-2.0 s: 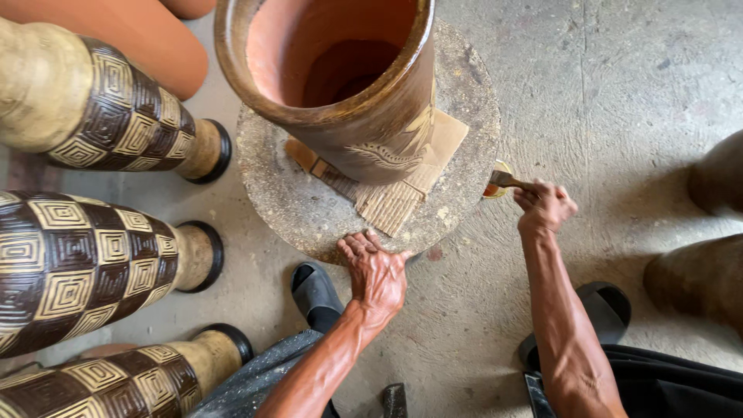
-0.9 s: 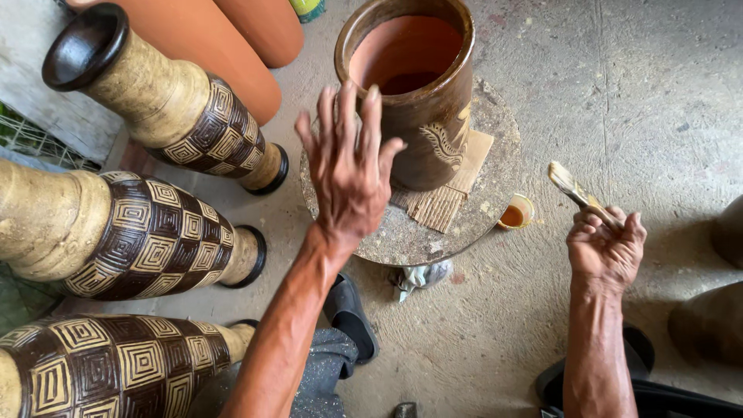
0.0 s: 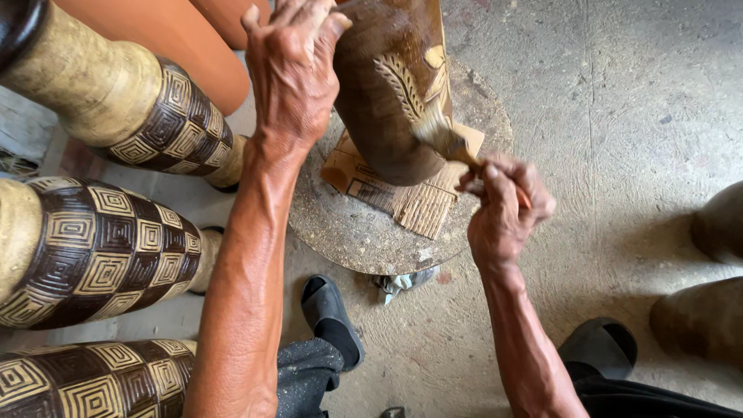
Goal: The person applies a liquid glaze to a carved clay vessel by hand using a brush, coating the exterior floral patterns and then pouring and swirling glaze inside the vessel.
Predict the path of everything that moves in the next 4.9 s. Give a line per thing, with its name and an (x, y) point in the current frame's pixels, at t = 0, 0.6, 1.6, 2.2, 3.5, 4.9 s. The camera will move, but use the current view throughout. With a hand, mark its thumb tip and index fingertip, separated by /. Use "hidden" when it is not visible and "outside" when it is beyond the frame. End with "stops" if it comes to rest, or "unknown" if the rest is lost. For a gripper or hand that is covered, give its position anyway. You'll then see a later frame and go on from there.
wooden-handled paintbrush: (461, 150) (453, 109) (472, 155) (472, 170) (471, 184) (450, 156)
brown cylindrical vessel with floral carving: (390, 81) (382, 73) hidden (399, 77) (420, 83) (400, 89)
left hand: (339, 15)/(337, 3) (333, 7)/outside unknown
right hand: (501, 165)/(487, 174) (498, 128)/(484, 140) (500, 181)/(483, 180) (498, 196)/(487, 194) (495, 208)/(485, 204) (479, 185)/(461, 189)

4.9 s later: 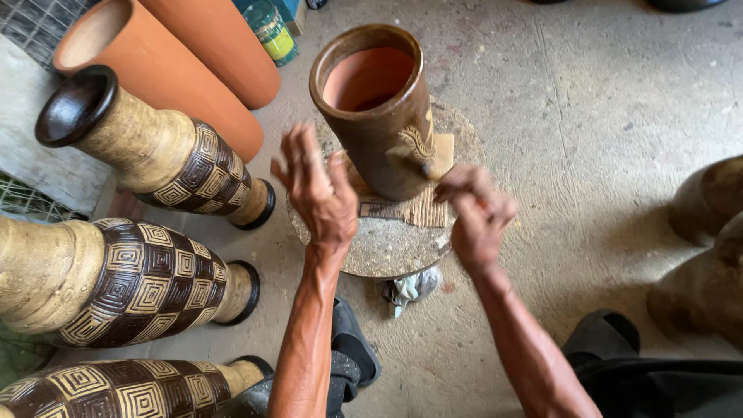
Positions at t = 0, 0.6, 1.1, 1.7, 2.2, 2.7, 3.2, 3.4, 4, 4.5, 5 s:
wooden-handled paintbrush: (427, 171) (464, 133) (458, 122) (433, 100) (413, 159) (412, 140) (543, 162) (556, 177) (477, 114) (451, 99) (432, 114)
brown cylindrical vessel with floral carving: (380, 117) (380, 117) (380, 117) (380, 117) (384, 112) (381, 108) (391, 103) (390, 102) (385, 108) (369, 101) (368, 95)
left hand: (346, 155)/(318, 130) (384, 251)/(358, 232) (385, 250)/(357, 231) (391, 245)/(362, 228) (397, 244)/(364, 231) (408, 242)/(375, 236) (377, 127)/(352, 92) (383, 98)/(371, 89) (382, 107)/(374, 109) (362, 90)/(359, 93) (343, 74)/(338, 77)
right hand: (453, 191)/(439, 195) (483, 164)/(474, 160) (473, 151)/(463, 153) (490, 81)/(476, 102) (450, 183)/(437, 184) (453, 171)/(434, 172) (577, 173)/(576, 171) (593, 187)/(592, 186) (497, 132)/(488, 132) (472, 121)/(465, 118) (458, 136)/(447, 135)

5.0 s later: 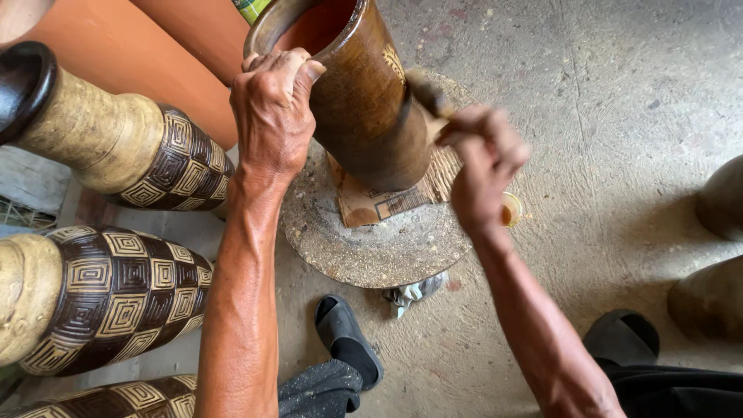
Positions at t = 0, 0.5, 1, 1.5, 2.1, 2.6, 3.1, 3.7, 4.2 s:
wooden-handled paintbrush: (438, 104) (416, 134) (416, 158) (409, 188) (446, 162) (453, 165) (448, 186) (460, 199) (572, 203)
brown cylindrical vessel with floral carving: (354, 84) (347, 88) (350, 89) (355, 96) (357, 95) (354, 99) (363, 98) (377, 102) (367, 109)
left hand: (319, 59)/(314, 62) (309, 59)/(304, 60) (301, 54)/(296, 56) (302, 46)/(298, 54) (302, 45)/(297, 50) (304, 52)/(299, 53) (313, 50)/(305, 61) (362, 90)/(349, 86) (376, 208)/(343, 168)
right hand: (471, 130)/(458, 130) (450, 161)/(440, 167) (447, 176)/(431, 180) (447, 199)/(438, 200) (475, 177)/(462, 180) (477, 182)/(465, 182) (467, 200)/(457, 199) (501, 203)/(496, 203) (596, 202)/(589, 202)

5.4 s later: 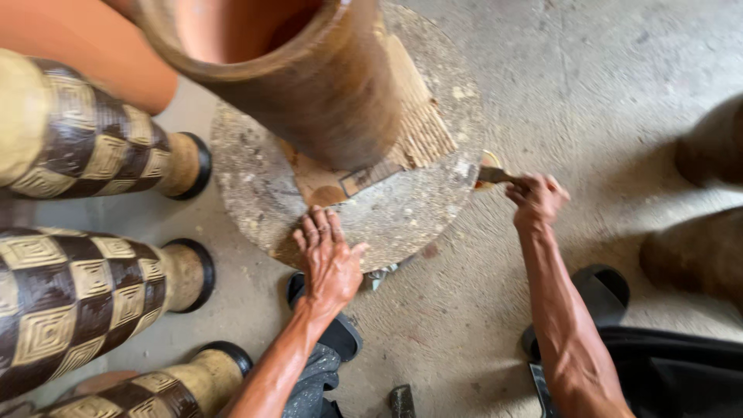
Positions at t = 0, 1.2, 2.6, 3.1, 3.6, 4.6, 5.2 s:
wooden-handled paintbrush: (506, 178) (544, 151) (395, 140) (453, 51) (382, 38) (382, 76) (415, 54)
brown cylindrical vessel with floral carving: (302, 67) (302, 67) (246, 52) (233, 53) (238, 65) stops
round speckled turntable: (347, 138) (333, 158) (333, 158) (333, 158) (333, 147) (341, 147) (339, 149)
torn cardboard piece: (369, 157) (345, 170) stops
left hand: (366, 245)/(328, 212) (297, 82)/(223, 21) (233, 58)/(225, 43) (227, 56)/(213, 34) (337, 235)/(296, 209) (329, 254)/(293, 223) (295, 232)/(257, 199)
right hand: (530, 175)/(527, 178) (622, 163)/(603, 168) (450, 140)/(446, 151) (531, 74)/(519, 91) (458, 68)/(441, 79) (451, 109)/(426, 115) (451, 107)/(434, 108)

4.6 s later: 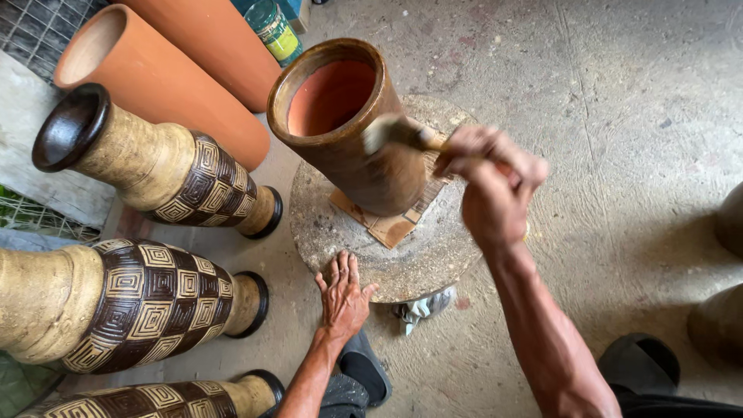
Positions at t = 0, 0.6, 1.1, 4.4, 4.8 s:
wooden-handled paintbrush: (423, 138) (445, 129) (433, 141) (445, 206) (553, 188)
brown cylindrical vessel with floral carving: (351, 130) (351, 130) (352, 120) (367, 125) (370, 123)
left hand: (375, 285)/(349, 255) (352, 254)/(328, 226) (326, 126)/(316, 110) (304, 76)/(303, 81) (342, 126)/(336, 120)
right hand: (464, 159)/(447, 161) (469, 161)/(456, 160) (459, 173)/(448, 176) (457, 221)/(445, 220) (587, 201)/(580, 208)

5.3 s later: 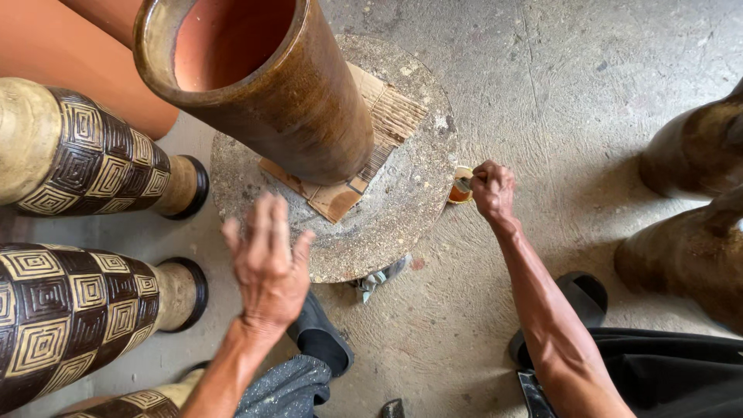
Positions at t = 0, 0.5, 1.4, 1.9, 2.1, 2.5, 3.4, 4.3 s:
wooden-handled paintbrush: (470, 182) (476, 184) (502, 198) (546, 171) (553, 169) (539, 166) (351, 127) (289, 190)
brown cylindrical vessel with floral carving: (269, 84) (269, 84) (261, 80) (246, 79) (221, 97) (226, 78) (211, 116) (169, 118)
round speckled turntable: (334, 158) (337, 156) (329, 159) (319, 172) (311, 177) stops
torn cardboard piece: (348, 160) (348, 160) (332, 162) (309, 176) (288, 207) stops
left hand: (313, 232)/(278, 197) (347, 278)/(320, 241) (368, 264)/(332, 239) (372, 239)/(353, 210) (287, 177)/(229, 145) (225, 69)/(223, 85) (214, 107)/(222, 115) (108, 230)/(24, 194)
right hand: (485, 172)/(477, 176) (477, 177)/(474, 188) (547, 209)/(538, 212) (595, 186)/(581, 193) (602, 177)/(584, 184) (591, 175)/(573, 180) (418, 138)/(413, 137) (362, 212)/(356, 211)

